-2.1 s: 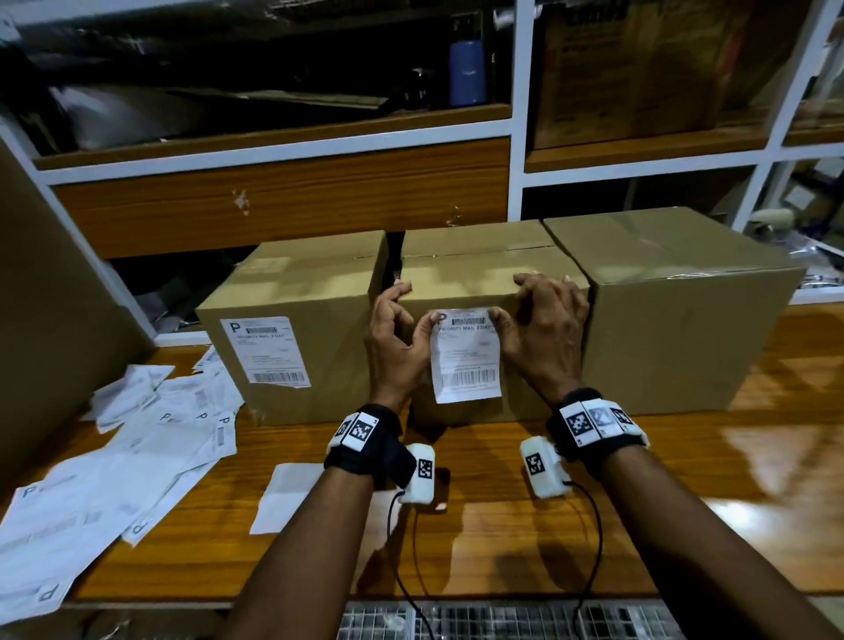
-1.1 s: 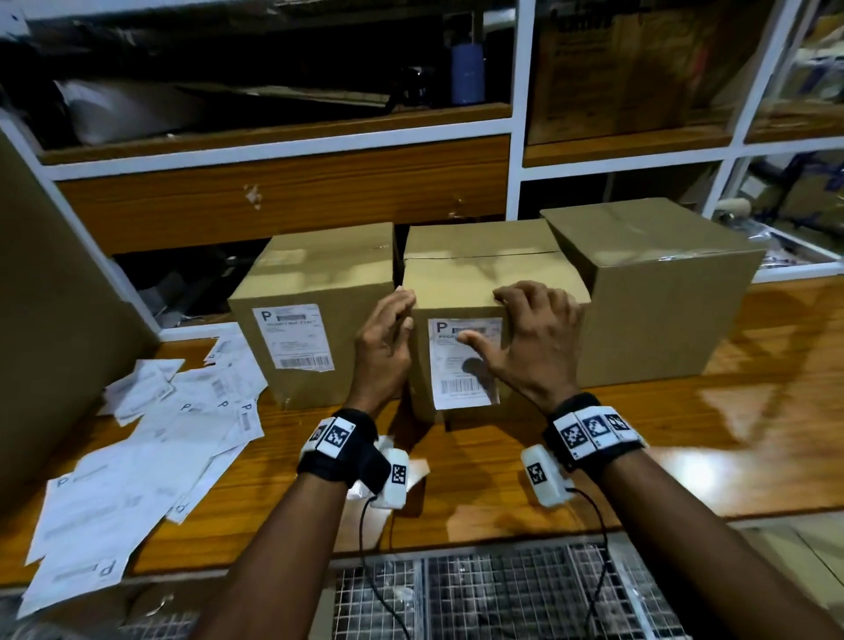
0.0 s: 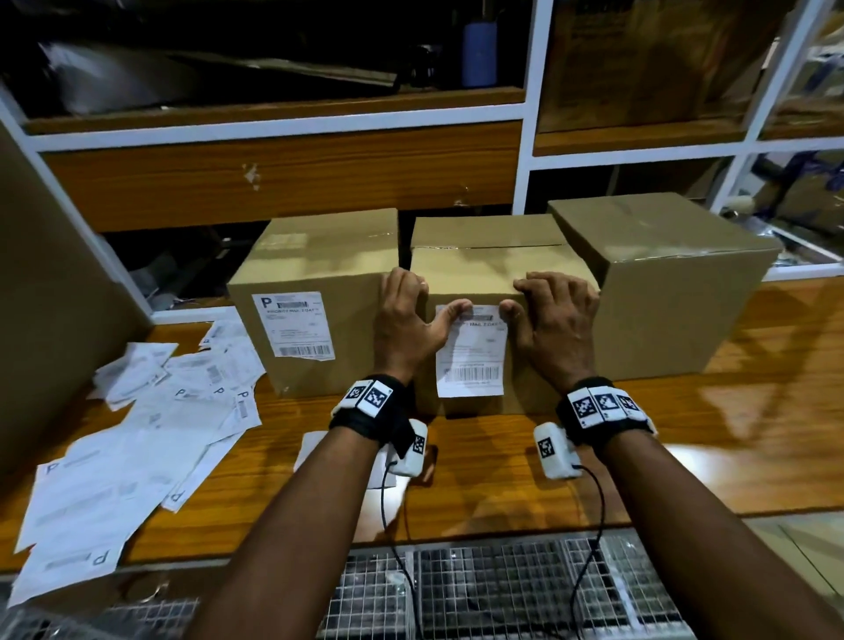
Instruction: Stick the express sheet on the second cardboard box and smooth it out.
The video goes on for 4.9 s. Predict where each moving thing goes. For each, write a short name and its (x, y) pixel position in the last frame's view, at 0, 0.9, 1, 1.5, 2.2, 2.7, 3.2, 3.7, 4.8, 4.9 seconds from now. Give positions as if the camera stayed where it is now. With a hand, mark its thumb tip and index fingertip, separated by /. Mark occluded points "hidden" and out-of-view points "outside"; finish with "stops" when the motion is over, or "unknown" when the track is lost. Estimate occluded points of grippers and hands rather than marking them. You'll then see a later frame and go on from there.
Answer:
white printed shipping label: (471, 351) (469, 352) (469, 350) (470, 339) (471, 339) (472, 333) (472, 335) stops
left hand: (463, 304)/(423, 299) (402, 319)/(427, 287) (401, 319)/(427, 287) (401, 319)/(424, 284) (401, 318)/(422, 281) (403, 316)/(425, 282) (403, 318)/(426, 283) (402, 319)/(426, 283) (408, 304)/(430, 282) (427, 307)/(431, 280)
right hand: (509, 303)/(522, 287) (505, 353)/(476, 314) (511, 364)/(477, 331) (513, 411)/(480, 388) (462, 382)/(430, 350) (475, 422)/(443, 396) (520, 412)/(488, 386) (494, 390)/(470, 350) (523, 317)/(527, 266) (532, 314)/(552, 261)

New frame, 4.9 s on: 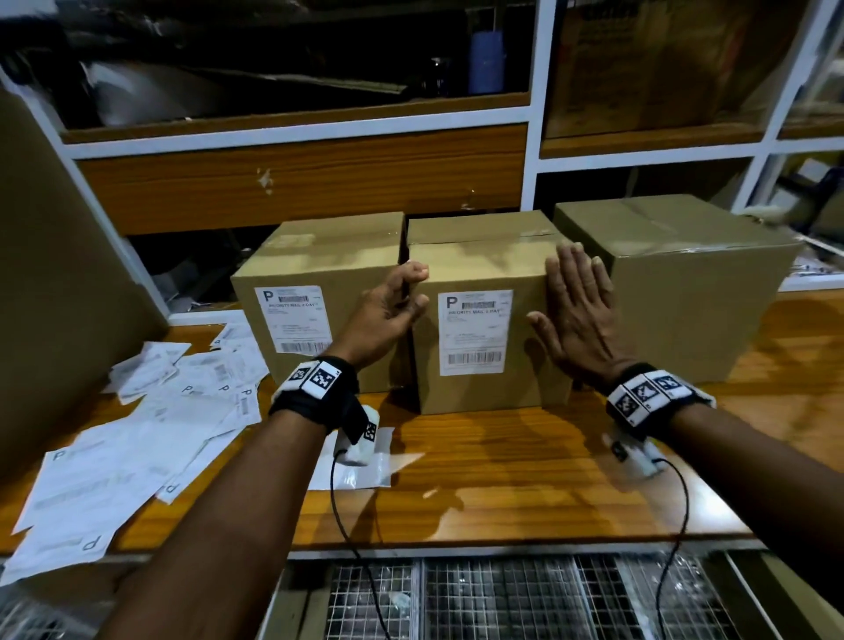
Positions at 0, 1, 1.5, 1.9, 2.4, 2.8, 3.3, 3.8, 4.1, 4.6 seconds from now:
white printed shipping label: (473, 333) (473, 333) (471, 331) (469, 332) (468, 332) (474, 331) (470, 318) (467, 311) stops
taped brown cardboard box: (493, 311) (498, 311) (495, 310) (495, 312) (493, 310) (499, 306) (493, 295) stops
left hand: (423, 299)/(428, 273) (458, 331)/(419, 274) (456, 364)/(405, 316) (457, 375)/(407, 321) (433, 369)/(411, 351) (436, 316)/(416, 274) (432, 294)/(428, 267) (399, 298)/(402, 267) (319, 370)/(317, 370) (223, 457)/(210, 458)
right hand: (531, 309)/(552, 255) (499, 361)/(594, 322) (500, 372)/(585, 332) (495, 365)/(583, 334) (499, 372)/(584, 332) (537, 311)/(607, 270) (535, 297)/(551, 256) (537, 298)/(549, 257) (485, 339)/(490, 323) (426, 456)/(446, 464)

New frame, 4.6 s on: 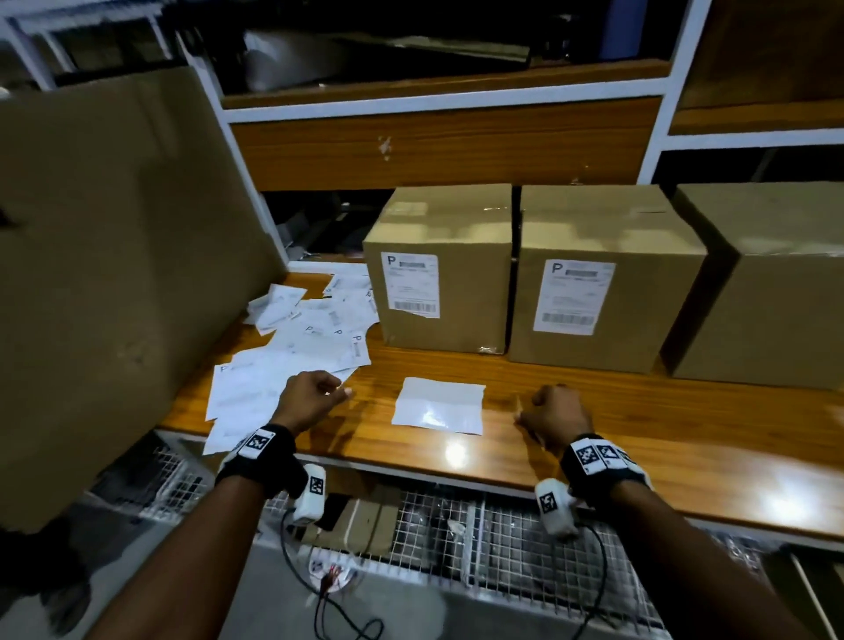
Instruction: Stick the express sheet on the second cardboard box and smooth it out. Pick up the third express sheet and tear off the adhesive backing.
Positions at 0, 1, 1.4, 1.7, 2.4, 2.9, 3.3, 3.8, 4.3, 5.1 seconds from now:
white printed shipping label: hidden (247, 369) (257, 347) (354, 336) (594, 384) (621, 346) (637, 342) (685, 347) (672, 349) (660, 344)
left hand: (353, 389)/(341, 388) (261, 380)/(213, 368) (251, 326)/(248, 330) (333, 316)/(336, 322) (549, 348)/(559, 350) (581, 315)/(583, 321) (602, 299)/(605, 308) (639, 282)/(649, 290) (652, 282)/(664, 293) (661, 288)/(674, 301)
right hand: (517, 415)/(534, 424) (490, 420)/(513, 415) (491, 420)/(518, 412) (484, 361)/(491, 371) (621, 364)/(616, 363) (675, 317)/(653, 318) (710, 300)/(698, 299) (738, 288)/(721, 287) (708, 298)/(726, 280) (680, 312)/(673, 295)

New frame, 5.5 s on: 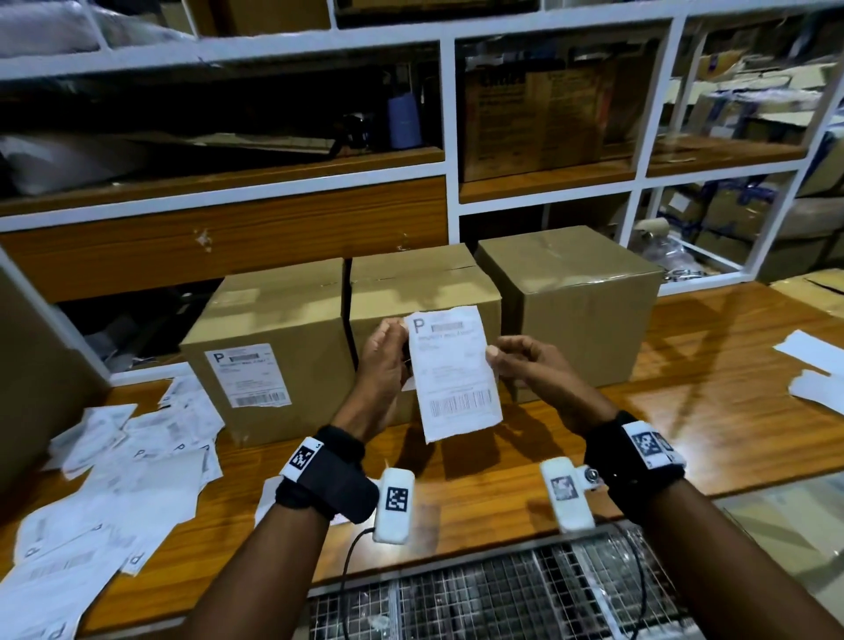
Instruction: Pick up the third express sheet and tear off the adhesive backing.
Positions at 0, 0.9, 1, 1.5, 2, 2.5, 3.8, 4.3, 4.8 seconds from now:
white printed shipping label: (454, 373) (480, 368) (490, 385) (496, 375) (494, 373) (489, 346) (490, 365) (473, 333) (474, 349)
left hand: (403, 322)/(420, 331) (467, 366)/(479, 351) (464, 365)/(476, 349) (470, 350)/(481, 351) (468, 354)/(477, 350) (476, 363)/(476, 347) (467, 356)/(475, 362) (408, 333)/(424, 332) (414, 344)/(424, 355)
right hand: (489, 352)/(494, 340) (493, 345)/(488, 340) (498, 338)/(485, 342) (492, 350)/(480, 343) (494, 339)/(480, 346) (490, 344)/(482, 355) (493, 347)/(478, 364) (509, 343)/(516, 356) (503, 344)/(501, 340)

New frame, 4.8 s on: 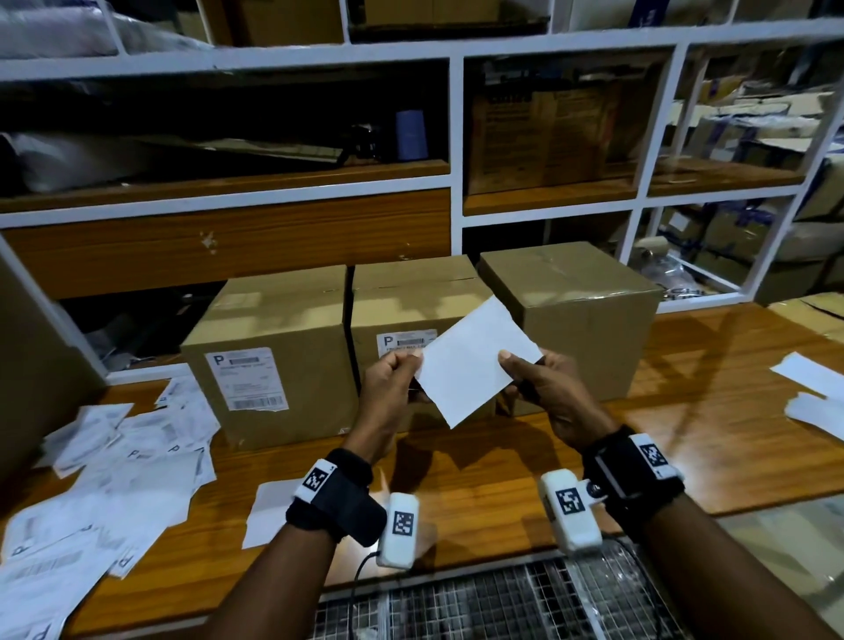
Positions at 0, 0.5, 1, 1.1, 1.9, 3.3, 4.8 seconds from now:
white printed shipping label: (473, 360) (474, 373) (474, 358) (484, 360) (489, 394) (474, 391) (364, 401)
left hand: (414, 353)/(424, 365) (438, 332)/(458, 339) (447, 351)/(454, 348) (446, 351)/(454, 352) (449, 349)/(450, 345) (462, 346)/(462, 349) (361, 371)/(370, 382)
right hand: (503, 356)/(501, 352) (486, 365)/(484, 349) (482, 370)/(473, 349) (491, 349)/(488, 325) (488, 345)/(486, 355) (491, 341)/(481, 355) (546, 463)/(536, 477)

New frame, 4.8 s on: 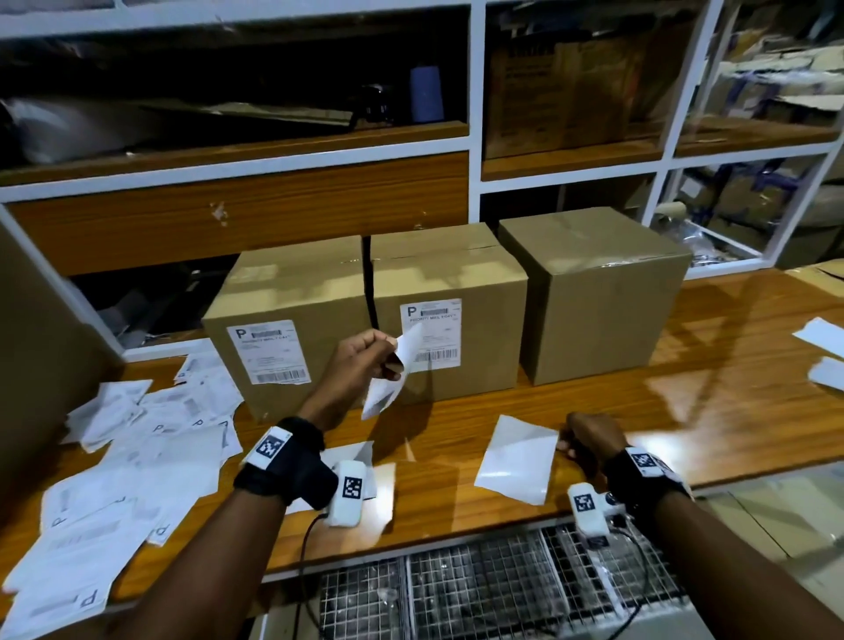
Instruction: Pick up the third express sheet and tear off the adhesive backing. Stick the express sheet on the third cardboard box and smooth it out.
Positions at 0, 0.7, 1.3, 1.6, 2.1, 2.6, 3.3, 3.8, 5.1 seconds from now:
white printed shipping label: (393, 372) (493, 362) (620, 338) (687, 321) (687, 313) (630, 326) (606, 333) (601, 337) (587, 319)
left hand: (389, 342)/(398, 353) (483, 321)/(484, 341) (546, 278)/(545, 281) (585, 276)/(581, 247) (561, 279)/(576, 266) (589, 283)/(586, 282) (580, 294)/(577, 304) (574, 289)/(573, 307) (560, 280)/(552, 287)
right hand: (571, 430)/(562, 443) (501, 351)/(515, 346) (645, 314)/(645, 330) (719, 296)/(717, 308) (729, 289)/(723, 299) (654, 297)/(647, 310) (627, 300)/(640, 280) (625, 291)/(623, 300) (605, 279)/(611, 288)

